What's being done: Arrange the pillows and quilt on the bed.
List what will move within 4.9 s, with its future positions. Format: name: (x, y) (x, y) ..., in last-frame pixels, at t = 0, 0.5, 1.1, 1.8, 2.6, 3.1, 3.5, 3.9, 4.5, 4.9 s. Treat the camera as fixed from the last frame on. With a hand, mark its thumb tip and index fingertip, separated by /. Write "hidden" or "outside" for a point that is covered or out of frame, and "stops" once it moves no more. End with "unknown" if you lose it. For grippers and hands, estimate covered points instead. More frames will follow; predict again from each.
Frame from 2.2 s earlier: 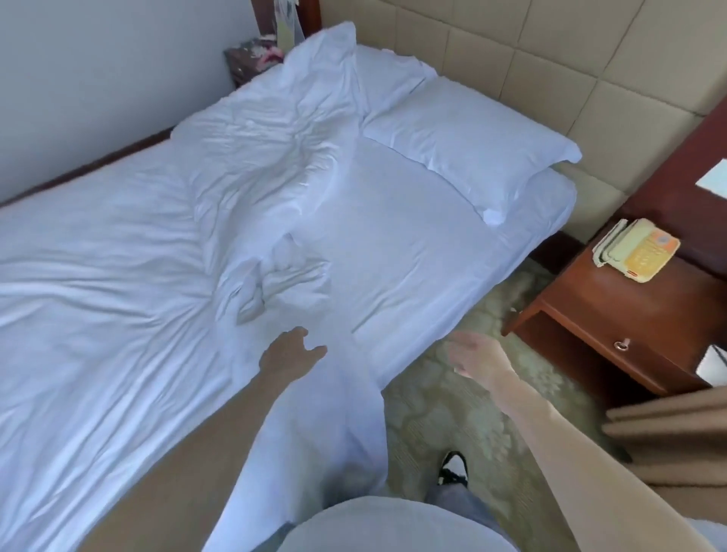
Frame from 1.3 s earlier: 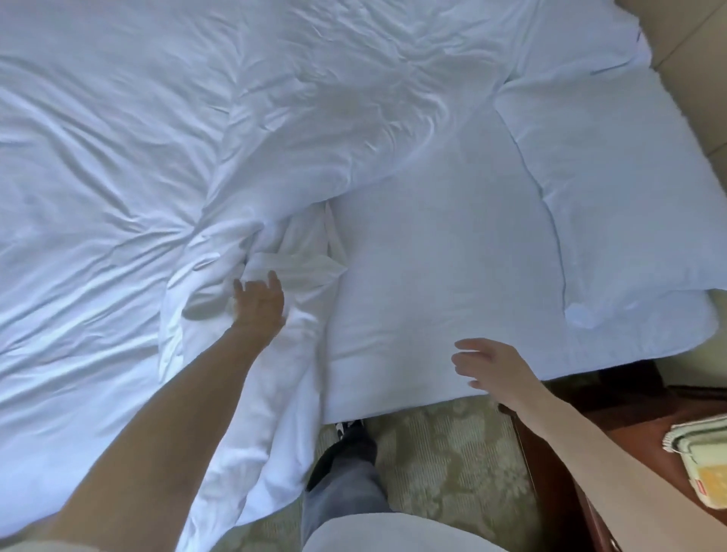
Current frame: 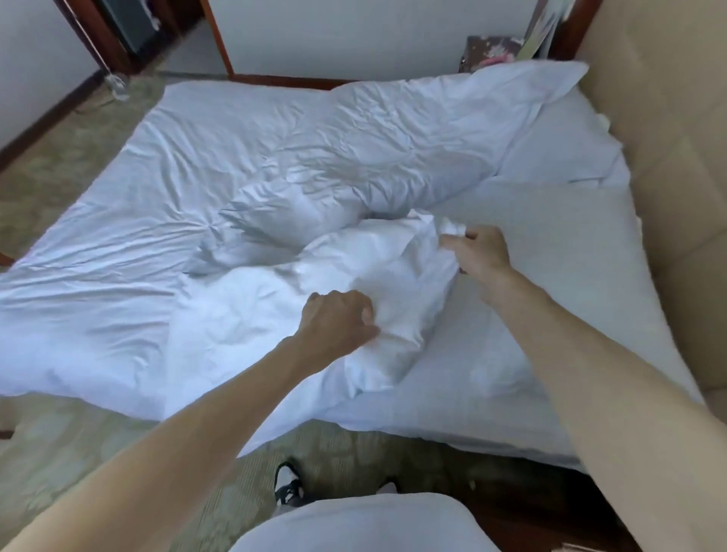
white quilt: (261, 228) (334, 236) (309, 225) (309, 225) (348, 189) (369, 183) (375, 177) (381, 171) (429, 172) (440, 191)
left hand: (374, 323)/(367, 318) (502, 338)/(487, 318) (449, 326)/(439, 317) (473, 246)/(464, 248) (510, 209)/(483, 225) (512, 235)/(506, 232) (575, 197)/(559, 200) (646, 178)/(624, 183) (636, 264)/(620, 263) (588, 293)/(577, 289)
right hand: (439, 245)/(452, 249) outside (576, 372)/(575, 370) (555, 264)/(566, 263) (541, 254)/(552, 255) (570, 276)/(580, 282) (603, 178)/(569, 219) (596, 142)/(589, 149) (656, 247)/(665, 259) (628, 331)/(633, 331)

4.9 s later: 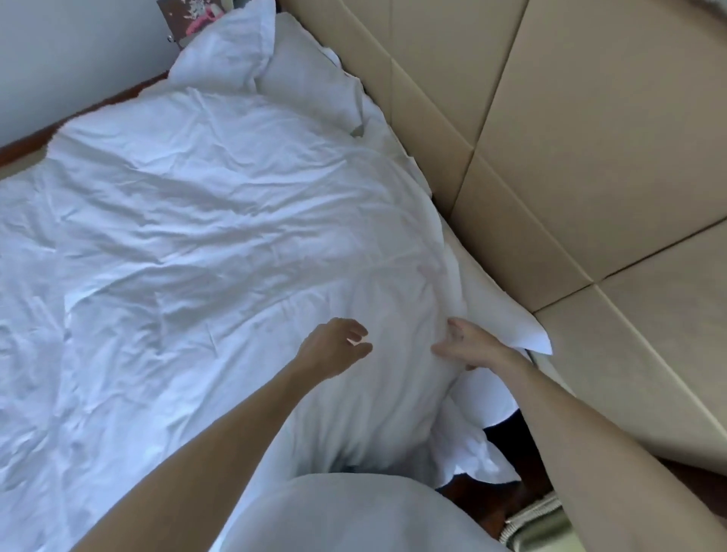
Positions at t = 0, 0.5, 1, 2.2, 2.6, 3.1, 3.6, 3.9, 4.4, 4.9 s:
white quilt: (159, 279) (159, 279) (227, 339) (66, 308) stops
left hand: (370, 346)/(364, 337) (348, 454)/(349, 439) (325, 492)/(326, 480) (407, 426)/(408, 415) (348, 476)/(351, 459) outside outside outside outside outside
right hand: (432, 345)/(443, 325) (455, 428)/(459, 400) (444, 456)/(452, 446) (616, 437)/(594, 431) (535, 455)/(521, 437) (302, 475)/(297, 468) outside outside outside outside

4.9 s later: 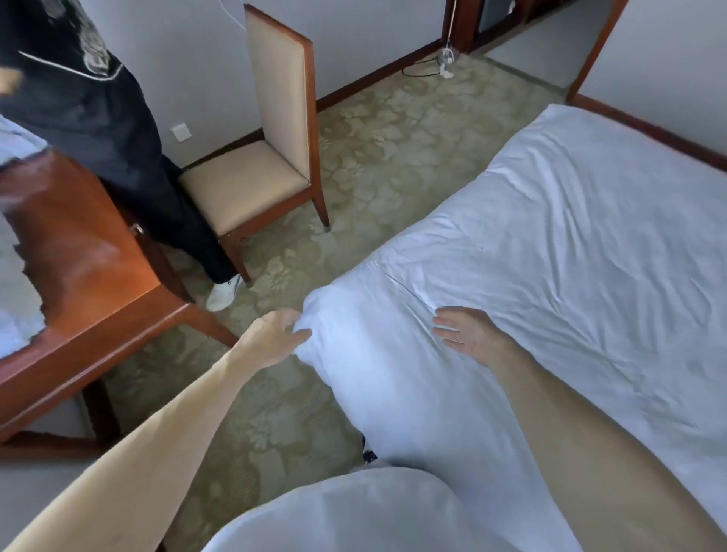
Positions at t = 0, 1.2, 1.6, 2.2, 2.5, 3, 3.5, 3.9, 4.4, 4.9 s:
left hand: (308, 330)/(299, 315) (386, 56)/(392, 53) (467, 16)/(473, 19) outside outside outside outside outside outside outside
right hand: (436, 317)/(434, 315) (463, 99)/(462, 102) (519, 39)/(519, 45) outside outside outside outside outside outside outside

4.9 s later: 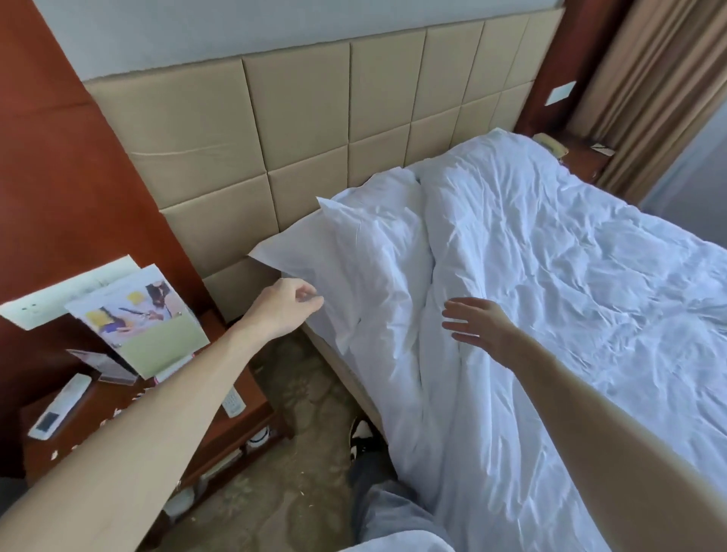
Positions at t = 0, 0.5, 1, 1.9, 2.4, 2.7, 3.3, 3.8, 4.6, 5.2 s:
white quilt: (568, 319) (568, 319) (508, 223) (487, 225) (501, 261) (506, 288) (506, 275) (560, 316) (560, 316) (477, 187)
left hand: (324, 297)/(317, 293) (349, 192)/(343, 197) (367, 207)/(357, 196) (375, 219)/(373, 226) (332, 230)/(320, 226) (240, 195)/(238, 192) (278, 248)/(270, 249) (309, 228)/(303, 230) (385, 192)/(372, 201) (368, 186)/(357, 188)
right hand: (446, 306)/(445, 305) (418, 218)/(421, 225) (423, 223)/(426, 231) (387, 234)/(390, 238) (317, 241)/(321, 252) (347, 259)/(345, 267) (373, 271)/(373, 274) (377, 253)/(378, 255) (407, 184)/(416, 201) (393, 185)/(389, 191)

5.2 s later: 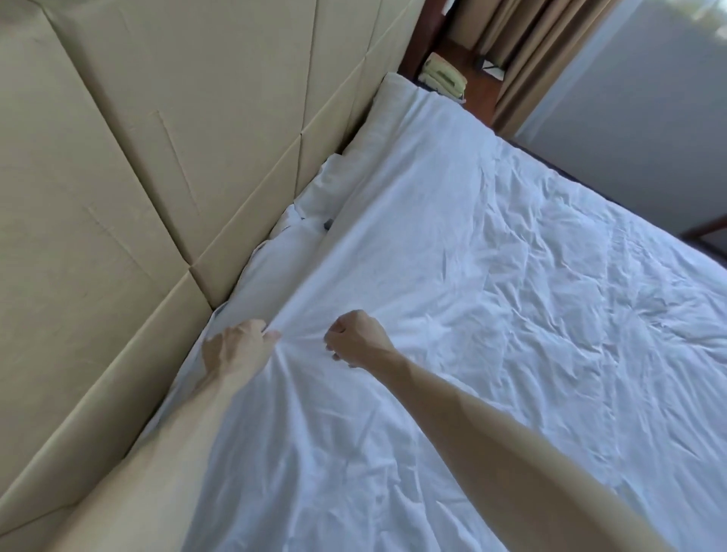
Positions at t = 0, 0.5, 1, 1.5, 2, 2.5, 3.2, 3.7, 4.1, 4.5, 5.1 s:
white quilt: (511, 330) (522, 350) (592, 440) (648, 469) outside (665, 492) (572, 501) (595, 502) (596, 451) (531, 352) (531, 352)
left hand: (273, 326)/(252, 345) (243, 457)/(211, 469) outside outside outside outside outside outside outside (409, 524)/(380, 503) (435, 318)/(406, 301)
right hand: (340, 343)/(333, 351) (362, 417)/(357, 419) (345, 522)/(354, 529) (462, 539)/(460, 549) (606, 549)/(593, 540) outside outside outside outside (535, 526)/(526, 503) (511, 360)/(510, 350)

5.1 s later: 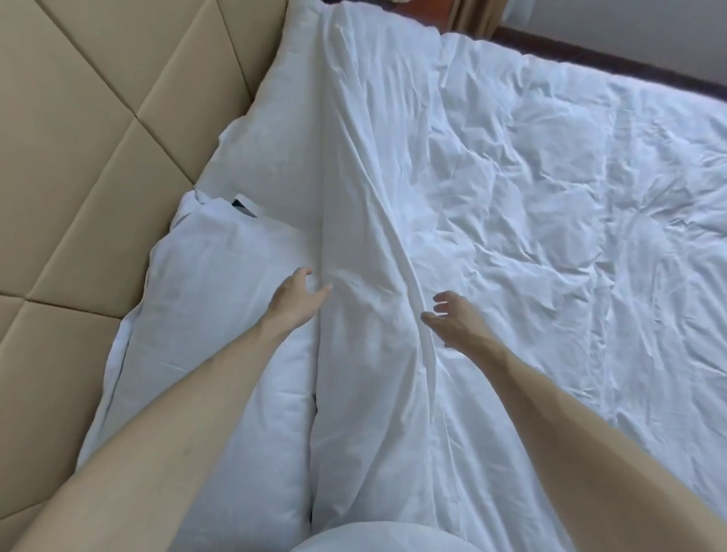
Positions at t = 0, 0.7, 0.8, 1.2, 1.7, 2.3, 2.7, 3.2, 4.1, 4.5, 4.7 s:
white quilt: (534, 273) (526, 225) (534, 225) (554, 230) (537, 242) (531, 358) stops
white pillow: (216, 353) (216, 353) (216, 353) (216, 353) (216, 353) (216, 353) (216, 353) (216, 353) (244, 377) (236, 388) (238, 398)
left hand: (331, 284)/(308, 269) (381, 134)/(347, 127) (423, 129)/(391, 124) (492, 257)/(478, 246) (303, 422)/(304, 399) (293, 336)/(286, 322) (308, 358)/(291, 346) (233, 387)/(220, 363) (174, 403)/(170, 412) (187, 391)/(183, 387) (252, 393)/(241, 372)
right hand: (422, 314)/(433, 300) (434, 224)/(445, 225) (457, 226)/(463, 231) (520, 279)/(525, 283) (471, 324)/(462, 323) (436, 424)/(428, 399) (458, 472)/(455, 445) (306, 418)/(324, 403) (339, 436)/(342, 456) (336, 412)/(340, 409) (401, 435)/(398, 428)

